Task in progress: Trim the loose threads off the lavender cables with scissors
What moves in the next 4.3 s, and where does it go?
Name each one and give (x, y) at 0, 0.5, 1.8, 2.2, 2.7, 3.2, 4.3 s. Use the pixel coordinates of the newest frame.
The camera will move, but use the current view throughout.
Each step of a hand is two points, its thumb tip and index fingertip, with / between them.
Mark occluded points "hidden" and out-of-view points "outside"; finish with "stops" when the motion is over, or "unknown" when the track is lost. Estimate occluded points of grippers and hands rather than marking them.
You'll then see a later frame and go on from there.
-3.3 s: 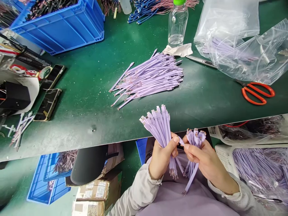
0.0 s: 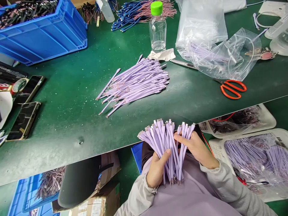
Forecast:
left hand: (169, 149)/(169, 142) (177, 151)/(172, 141) (160, 144)/(162, 137) (170, 146)/(167, 138) (164, 145)/(166, 139) (160, 146)/(169, 141) (169, 151)/(171, 142)
right hand: (175, 136)/(174, 139) (174, 135)/(174, 138) (175, 135)/(171, 134) (170, 136)/(168, 126) (170, 137)/(168, 126) (174, 139)/(171, 132) (174, 146)/(169, 138)

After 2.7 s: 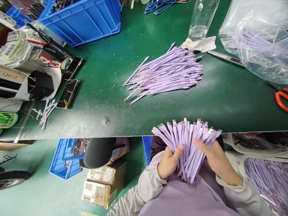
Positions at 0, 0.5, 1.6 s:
left hand: (183, 145)/(184, 139) (179, 145)/(187, 142) (189, 153)/(190, 143)
right hand: (192, 139)/(190, 126) (195, 142)/(191, 133) (195, 149)/(188, 139)

